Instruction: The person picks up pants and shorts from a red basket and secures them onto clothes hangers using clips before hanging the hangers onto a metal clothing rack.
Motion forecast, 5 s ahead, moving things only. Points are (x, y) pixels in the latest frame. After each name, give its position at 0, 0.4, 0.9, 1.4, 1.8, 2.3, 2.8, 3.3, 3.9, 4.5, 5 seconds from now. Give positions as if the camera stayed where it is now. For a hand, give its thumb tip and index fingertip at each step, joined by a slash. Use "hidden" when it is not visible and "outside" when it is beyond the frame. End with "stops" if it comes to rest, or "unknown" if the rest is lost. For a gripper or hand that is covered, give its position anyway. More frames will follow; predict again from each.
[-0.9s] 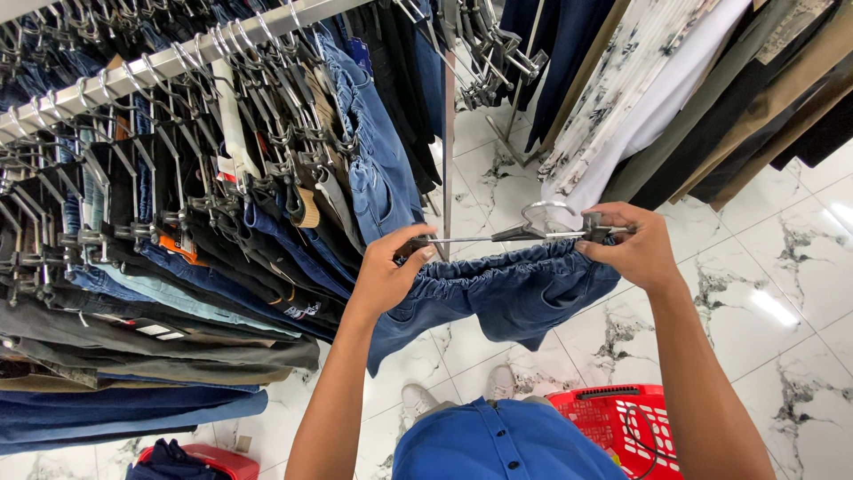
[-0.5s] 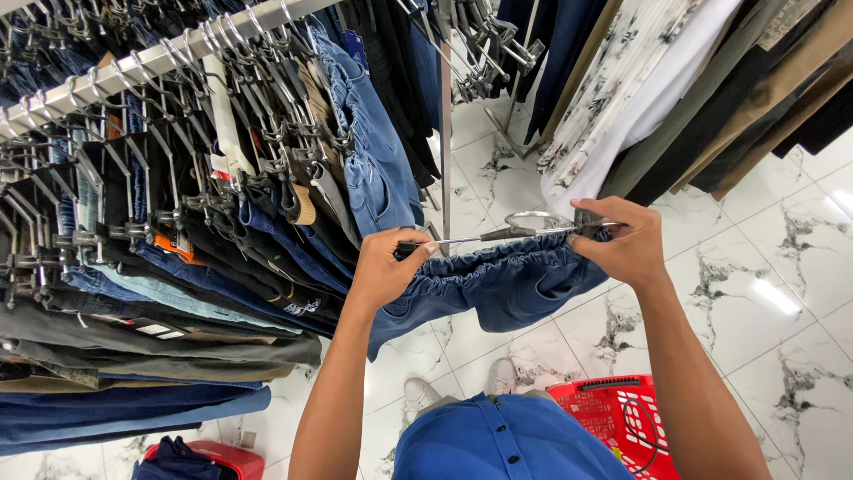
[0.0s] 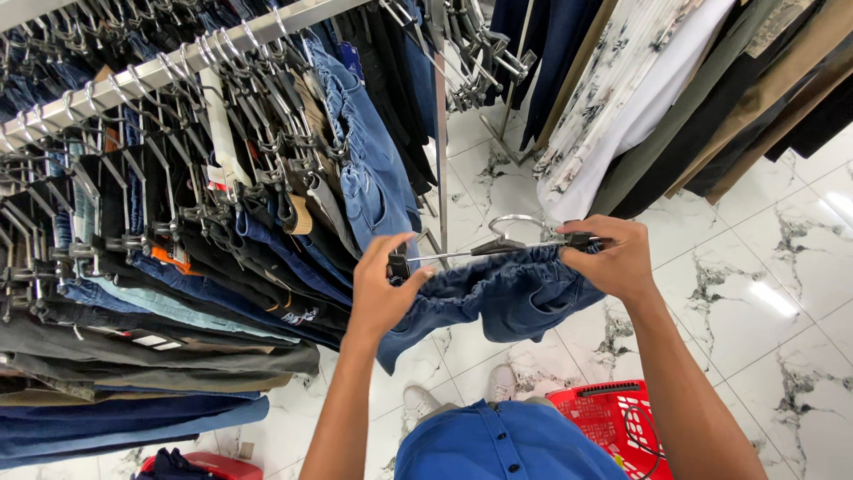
dark blue denim shorts: (496, 296) (504, 305) (509, 313) (494, 310) (497, 320) (491, 329) (486, 331) (487, 331) (512, 331) (526, 333) (497, 338)
metal clip hanger with black center: (498, 247) (510, 250) (510, 261) (499, 255) (481, 270) (475, 279) (473, 282) (472, 282) (449, 293) (456, 288) (448, 286)
left hand: (433, 264)/(412, 229) (422, 264)/(423, 237) (438, 283)/(444, 259) (394, 263)/(407, 245) (433, 271)/(435, 249) (407, 268)/(440, 277) (417, 278)/(434, 285) (412, 279)/(423, 287) (482, 289)/(443, 265) (468, 276)/(448, 287) (450, 268)/(434, 287)
right hand: (563, 247)/(563, 226) (575, 254)/(567, 236) (574, 267)/(565, 250) (556, 265)/(552, 247) (536, 276)/(531, 260) (531, 278)/(522, 266) (531, 280)/(521, 265) (530, 283)/(520, 268) (511, 292)/(508, 279) (515, 295)/(516, 282) (506, 292)/(508, 282)

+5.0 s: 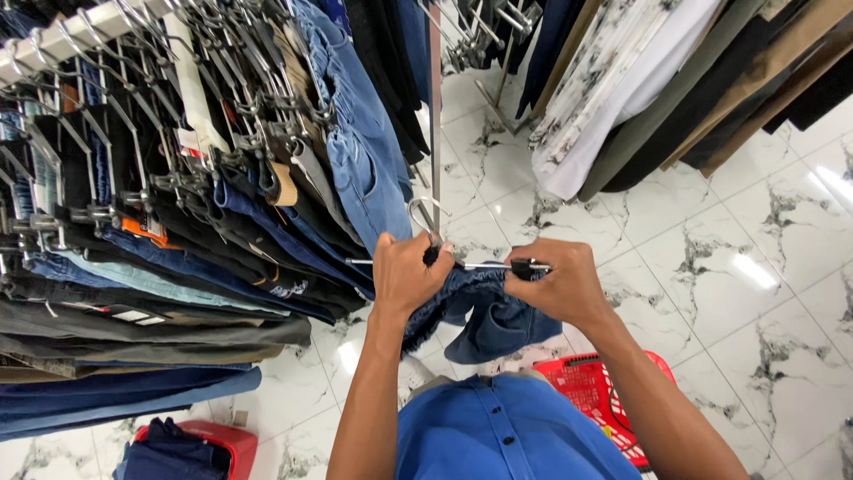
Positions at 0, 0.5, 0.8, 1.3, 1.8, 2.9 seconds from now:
dark blue denim shorts: (493, 315) (496, 319) (533, 294) (530, 276) (497, 289) (495, 294)
metal clip hanger with black center: (443, 261) (440, 258) (487, 206) (534, 223) (509, 236) (516, 238)
left hand: (445, 243)/(428, 263) (445, 246)/(426, 257) (471, 334)/(467, 289) (432, 248)/(418, 250) (445, 257)/(444, 239) (433, 264)/(430, 254)
right hand: (503, 269)/(506, 259) (506, 272)/(494, 264) (568, 241)/(559, 228) (618, 233)/(608, 227) (580, 242)/(574, 237) (588, 243)/(579, 242)

